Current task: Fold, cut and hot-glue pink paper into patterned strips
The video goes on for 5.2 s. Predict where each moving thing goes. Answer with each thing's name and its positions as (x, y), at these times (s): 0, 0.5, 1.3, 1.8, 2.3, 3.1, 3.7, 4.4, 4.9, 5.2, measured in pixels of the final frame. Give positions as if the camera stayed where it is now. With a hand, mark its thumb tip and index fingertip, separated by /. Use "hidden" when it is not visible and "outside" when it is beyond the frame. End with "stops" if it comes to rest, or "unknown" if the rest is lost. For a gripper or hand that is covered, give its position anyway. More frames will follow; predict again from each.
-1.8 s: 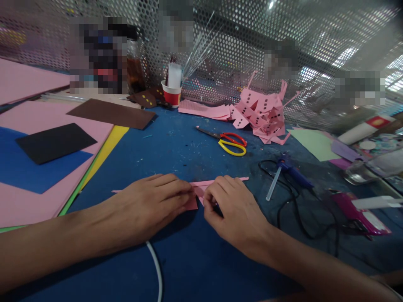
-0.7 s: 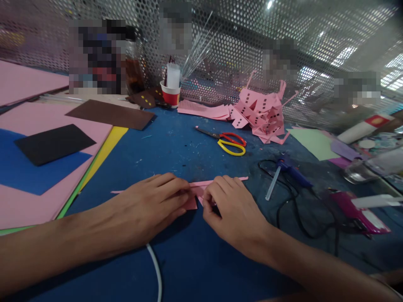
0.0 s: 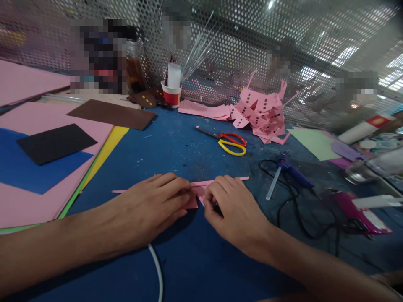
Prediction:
right hand: (210, 199)/(210, 204) (212, 197)/(210, 202) (208, 198)/(210, 203) (208, 198)/(211, 203) (205, 198)/(199, 199) (211, 204)/(206, 207) (212, 205)/(203, 206) (213, 209)/(206, 210) (213, 203)/(198, 199) (213, 201)/(197, 195)

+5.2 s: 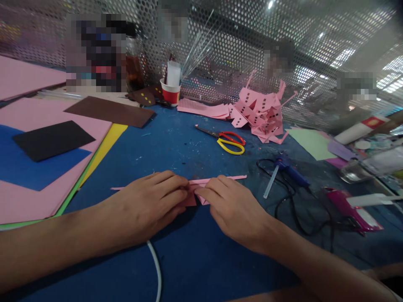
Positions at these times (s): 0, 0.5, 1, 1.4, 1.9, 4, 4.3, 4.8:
right hand: (211, 199)/(195, 193) (211, 199)/(199, 197) (213, 204)/(204, 205) (212, 202)/(202, 204) (213, 204)/(203, 206) (213, 202)/(199, 202) (211, 201)/(198, 199) (211, 198)/(198, 195)

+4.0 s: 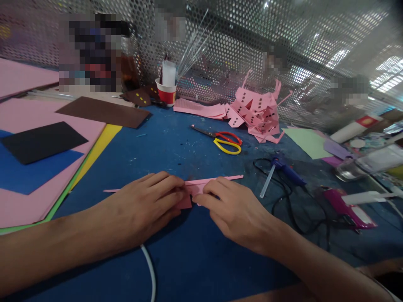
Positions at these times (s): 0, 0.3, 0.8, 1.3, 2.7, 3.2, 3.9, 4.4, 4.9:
folded pink paper with long pointed ends: (190, 188) (189, 188) (189, 188) (189, 187) (195, 193) (199, 200) (198, 203) (196, 202) (194, 202)
left hand: (181, 206)/(192, 201) (177, 207)/(187, 200) (177, 207)/(185, 202) (179, 208)/(184, 204) (173, 207)/(186, 206) (181, 209)/(189, 202) (180, 207)/(190, 200) (181, 201)/(184, 202) (181, 196)/(182, 202)
right hand: (209, 203)/(195, 203) (207, 202)/(194, 200) (207, 199)/(194, 196) (205, 199)/(194, 195) (214, 191)/(212, 189) (211, 203)/(212, 202) (208, 205)/(207, 206) (195, 196)/(192, 197) (190, 200)/(191, 199)

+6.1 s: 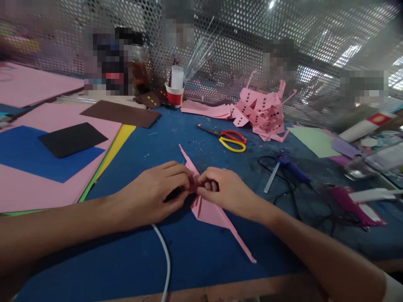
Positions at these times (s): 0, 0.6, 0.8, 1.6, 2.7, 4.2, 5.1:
left hand: (188, 190)/(189, 196) (188, 190)/(189, 196) (189, 189)/(189, 196) (186, 194)/(192, 196) (180, 195)/(185, 200) (173, 198)/(186, 200) (169, 198)/(186, 201)

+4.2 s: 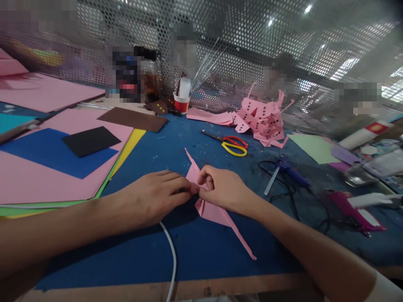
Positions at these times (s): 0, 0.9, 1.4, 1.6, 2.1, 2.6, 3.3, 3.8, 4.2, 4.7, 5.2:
folded pink paper with long pointed ends: (203, 194) (204, 193) (205, 192) (205, 192) (206, 192) (207, 192) (208, 191) (207, 194) (207, 176) (216, 168) (223, 160)
left hand: (180, 196)/(190, 199) (175, 196)/(191, 199) (177, 196)/(198, 198) (179, 199)/(198, 200) (181, 204)/(197, 203) (177, 208)/(196, 205) (174, 209)/(196, 201) (174, 199)/(195, 197) (169, 176)/(185, 178) (189, 164)/(194, 160) (196, 178)/(195, 170)
right hand: (201, 190)/(202, 184) (206, 190)/(203, 185) (206, 186)/(202, 184) (208, 188)/(202, 184) (209, 191)/(203, 185) (210, 184)/(206, 181) (210, 182)/(212, 184) (209, 185)/(208, 183) (218, 173)/(209, 169) (233, 170)/(221, 166) (234, 153)/(224, 152)

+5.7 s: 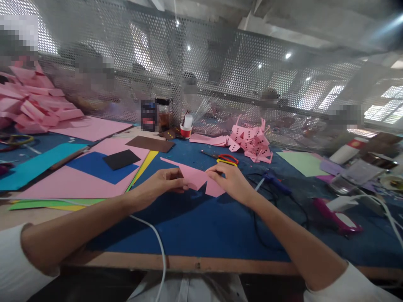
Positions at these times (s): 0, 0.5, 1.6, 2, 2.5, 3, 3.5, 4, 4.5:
folded pink paper with long pointed ends: (205, 180) (197, 175) (193, 173) (192, 173) (187, 165) (187, 164) (189, 164) (197, 166) (202, 169)
left hand: (190, 181)/(192, 181) (182, 169)/(178, 173) (176, 162)/(176, 166) (176, 161)/(176, 165) (170, 154)/(171, 157) (168, 153)/(169, 156) (170, 154)/(170, 157) (180, 155)/(183, 157) (195, 181)/(203, 173)
right hand: (209, 173)/(206, 175) (213, 169)/(209, 173) (210, 175)/(207, 177) (208, 175)/(206, 177) (216, 163)/(216, 171) (213, 165)/(214, 170) (215, 164)/(215, 168) (208, 168)/(207, 161) (211, 171)/(204, 168)

